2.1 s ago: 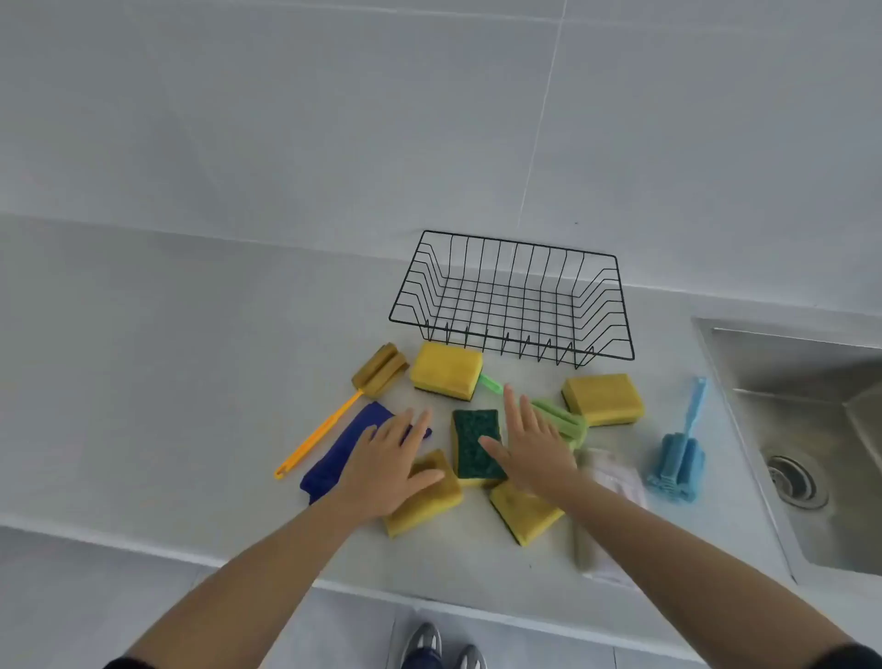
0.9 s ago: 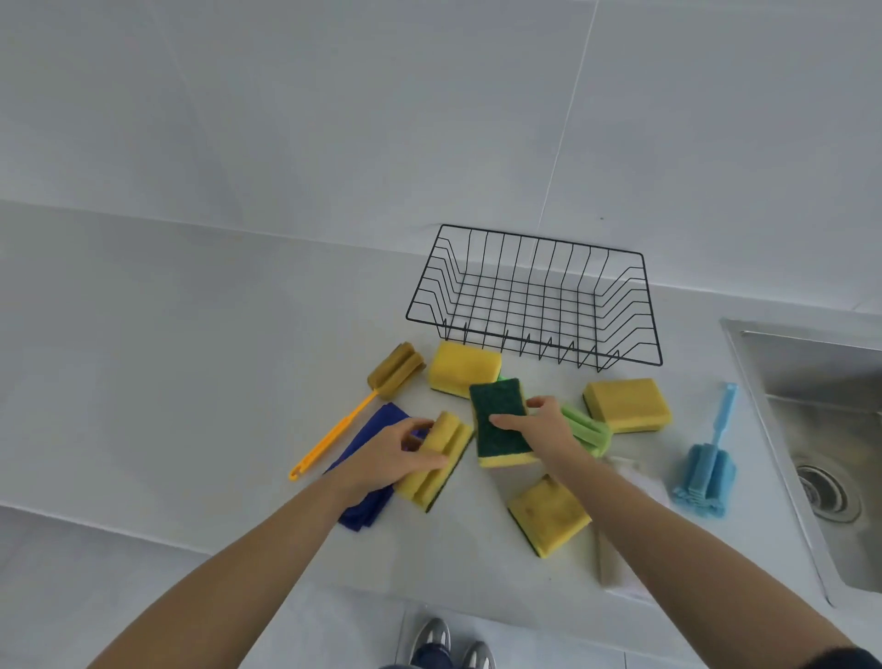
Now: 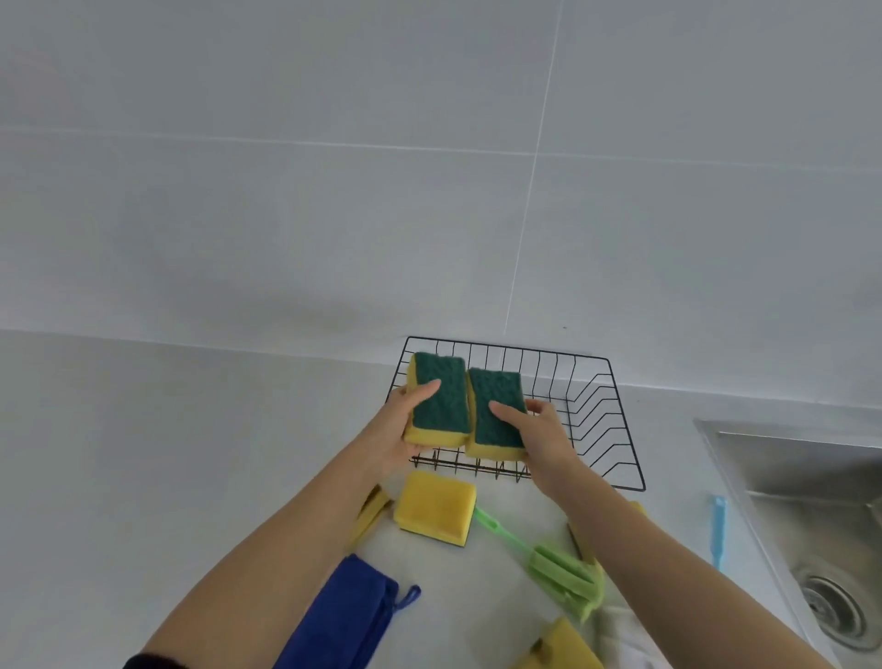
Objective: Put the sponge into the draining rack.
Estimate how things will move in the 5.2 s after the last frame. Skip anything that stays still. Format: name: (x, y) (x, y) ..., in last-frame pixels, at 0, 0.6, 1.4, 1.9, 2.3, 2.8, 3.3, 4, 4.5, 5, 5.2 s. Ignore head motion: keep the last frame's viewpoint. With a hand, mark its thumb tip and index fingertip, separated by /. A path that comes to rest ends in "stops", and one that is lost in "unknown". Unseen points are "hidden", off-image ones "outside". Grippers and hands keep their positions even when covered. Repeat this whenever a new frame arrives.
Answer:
yellow and green sponge: (438, 400) (447, 371) (448, 390) stops
yellow and green sponge: (496, 412) (490, 383) (484, 401) stops
yellow and green sponge: (436, 506) (436, 506) (436, 506) (436, 506) (436, 506) (436, 506) (436, 506) (436, 506) (456, 487) (447, 469) (441, 424)
yellow and green sponge: (561, 650) (561, 650) (561, 650) (561, 650) (561, 650) (561, 650) (561, 650) (561, 650) (534, 651) (550, 481) (539, 431)
left hand: (443, 381)/(442, 387) (442, 362)/(438, 370) (439, 379)/(437, 383) (440, 379)/(436, 382) (439, 370)/(440, 371) (449, 396)/(436, 352) (450, 529)/(455, 460) (434, 531)/(451, 468) (453, 511)/(442, 464) (435, 456)/(441, 450) (419, 409)/(429, 408)
right hand: (487, 405)/(513, 401) (490, 378)/(503, 373) (486, 392)/(498, 392) (481, 386)/(494, 387) (486, 373)/(493, 380) (472, 391)/(504, 349) (494, 519)/(528, 451) outside/(513, 622) outside/(528, 586) (564, 468)/(541, 476) (558, 418)/(528, 423)

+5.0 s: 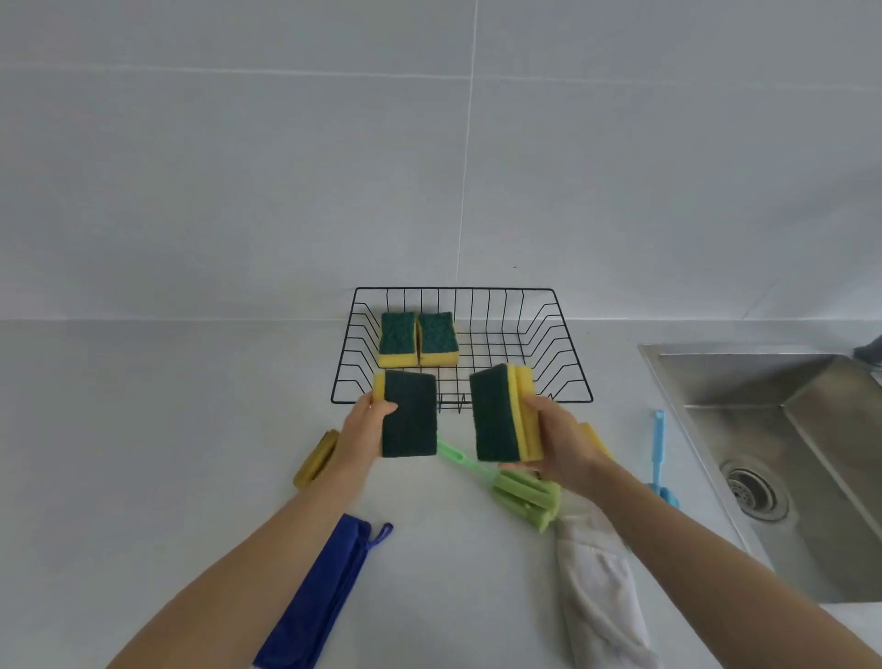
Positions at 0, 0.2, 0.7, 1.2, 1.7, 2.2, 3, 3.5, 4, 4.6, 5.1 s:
yellow and green sponge: (407, 412) (396, 370) (402, 300) (400, 313) (399, 324) (398, 326) (397, 315) stops
yellow and green sponge: (506, 412) (493, 365) (457, 293) (443, 309) (438, 320) (435, 321) (442, 317) stops
yellow and green sponge: (593, 440) (593, 440) (593, 440) (593, 440) (593, 440) (593, 440) (593, 440) (593, 440) (593, 440) (585, 442) (525, 357)
left hand: (394, 402)/(399, 395) (373, 358)/(383, 355) (389, 284)/(396, 283) (389, 298)/(388, 300) (389, 307)/(382, 314) (388, 307)/(380, 316) (460, 314)/(439, 259) (578, 431)/(564, 369) (579, 468)/(562, 415) (582, 465)/(568, 423) (526, 355)/(525, 355)
right hand: (518, 398)/(498, 409) (510, 353)/(483, 361) (473, 279)/(457, 276) (448, 301)/(453, 301) (446, 313)/(447, 318) (438, 312)/(443, 322) (492, 313)/(512, 264) (581, 402)/(620, 359) (594, 450)/(601, 421) (580, 440)/(599, 438) (549, 317)/(549, 310)

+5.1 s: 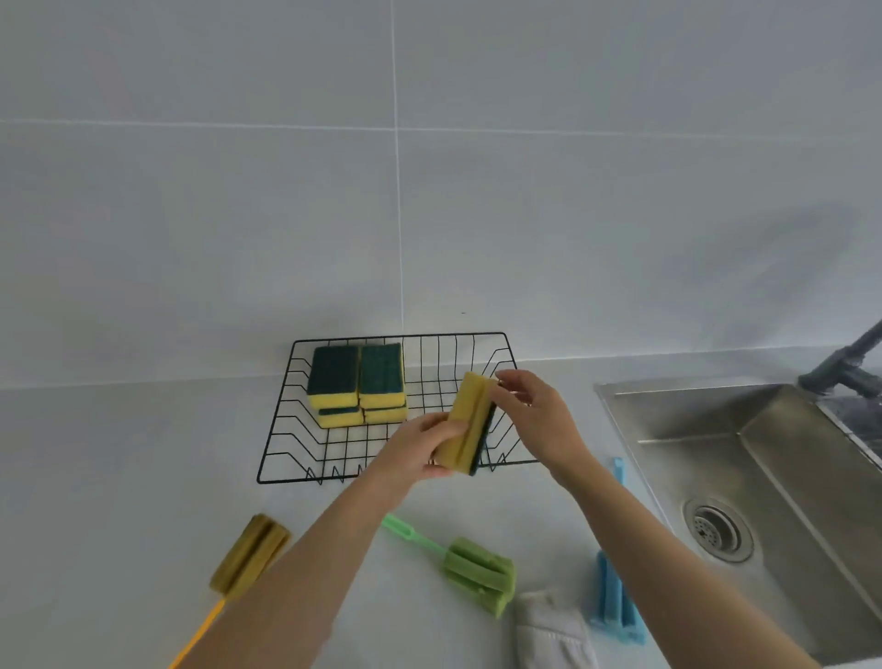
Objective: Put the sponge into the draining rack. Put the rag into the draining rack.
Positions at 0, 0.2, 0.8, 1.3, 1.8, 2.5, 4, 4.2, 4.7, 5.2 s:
yellow and green sponge: (467, 423) (413, 384) (354, 342) (356, 360) stops
white rag: (554, 633) (554, 633) (554, 633) (554, 633) (554, 633) (554, 633) outside (581, 659) (517, 436) (460, 363)
left hand: (467, 423)/(468, 419) (399, 381)/(419, 382) (333, 328)/(337, 327) (339, 352)/(342, 351) (333, 343)/(310, 311) (476, 527)/(445, 440) (552, 644)/(564, 634) (554, 622)/(557, 603) (510, 425)/(491, 412) (452, 351)/(432, 355)
right hand: (489, 381)/(489, 371) (426, 373)/(440, 353) (356, 332)/(372, 325) (352, 350)/(367, 353) (366, 354)/(380, 321) (495, 509)/(530, 427) outside (601, 646)/(601, 632) (537, 426)/(542, 412) (475, 349)/(478, 344)

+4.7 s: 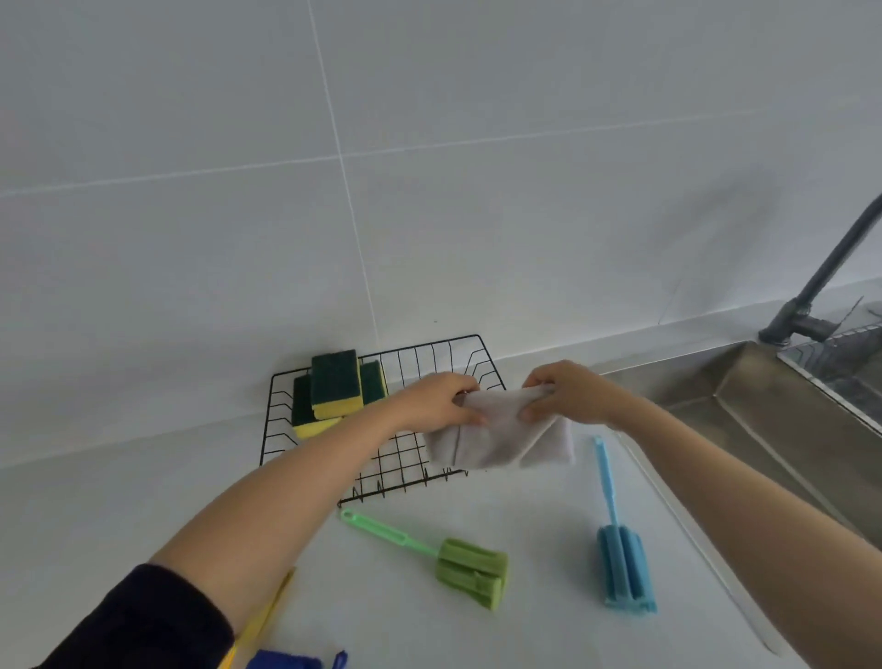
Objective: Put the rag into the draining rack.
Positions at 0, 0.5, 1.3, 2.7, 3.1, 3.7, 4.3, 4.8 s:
white rag: (499, 429) (437, 367) (430, 396) (428, 405) stops
dark blue rag: (287, 661) (287, 661) (287, 661) (287, 661) (287, 661) (287, 661) outside (290, 541)
left hand: (492, 420)/(473, 411) (429, 359)/(410, 366) (414, 384)/(406, 386) (224, 490)/(152, 444) (194, 663)/(115, 628) outside outside (258, 554)/(252, 540)
right hand: (517, 418)/(521, 403) (450, 354)/(453, 348) (453, 377)/(448, 380) (259, 502)/(269, 409) (219, 652)/(239, 543) outside/(288, 623) outside (310, 521)/(314, 507)

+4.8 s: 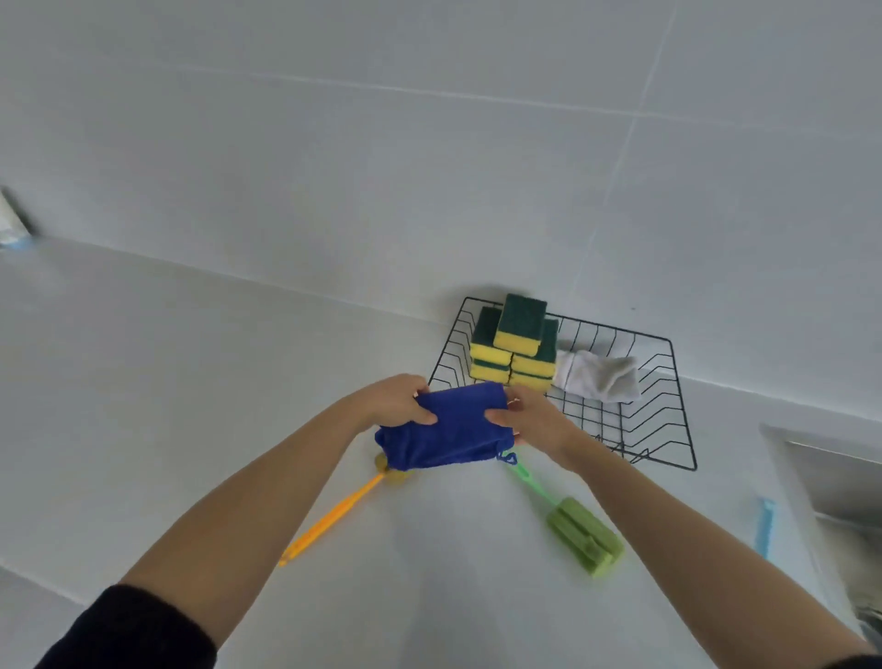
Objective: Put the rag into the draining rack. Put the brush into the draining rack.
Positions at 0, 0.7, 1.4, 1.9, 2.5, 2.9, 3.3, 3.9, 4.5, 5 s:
dark blue rag: (445, 426) (627, 344) (596, 366) (602, 360) stops
green sponge brush: (558, 509) (558, 509) (558, 509) (558, 509) (558, 509) (558, 509) (552, 499) (578, 467) (581, 390) (572, 401)
left hand: (435, 416)/(430, 406) (622, 329)/(614, 328) (594, 349)/(584, 347) (607, 336)/(618, 298) (589, 407)/(597, 350) (543, 477)/(553, 448) (528, 481)/(533, 468) (553, 455)/(553, 443) (557, 380)/(551, 377) (540, 396)/(539, 396)
right hand: (481, 414)/(485, 407) (673, 347)/(690, 332) (629, 370)/(635, 355) (636, 348)/(647, 326) (639, 413)/(683, 374) (586, 505)/(631, 467) (572, 537)/(601, 500) (629, 493)/(627, 456) (627, 407)/(621, 384) (615, 422)/(607, 393)

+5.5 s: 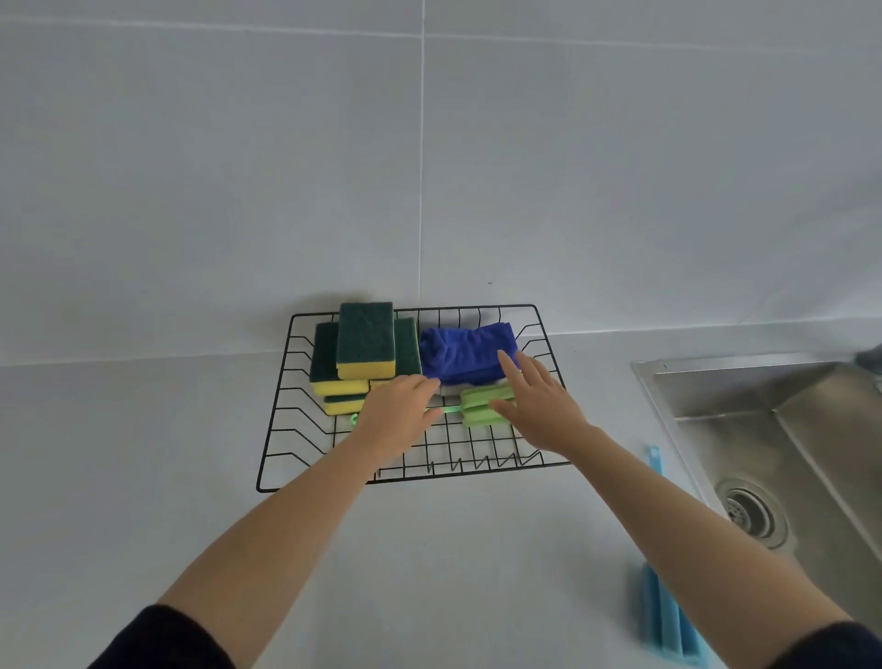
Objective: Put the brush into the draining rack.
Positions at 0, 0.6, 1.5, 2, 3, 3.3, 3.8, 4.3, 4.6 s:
light blue sponge brush: (667, 582) (667, 582) (667, 582) (676, 565) (524, 424) (462, 427) (453, 450) stops
left hand: (442, 403)/(440, 373) (541, 449)/(540, 366) (637, 496)/(684, 495) (646, 499)/(648, 495) (482, 396)/(465, 395) (412, 419)/(407, 420) (410, 447)/(404, 453) (397, 419)/(387, 412) (343, 436)/(328, 379)
right hand: (492, 399)/(502, 348) (588, 451)/(636, 385) (657, 594)/(713, 568) (671, 606)/(682, 584) (582, 434)/(556, 394) (519, 421)/(487, 393) (500, 446)/(478, 431) (475, 429)/(466, 384) (401, 446)/(409, 352)

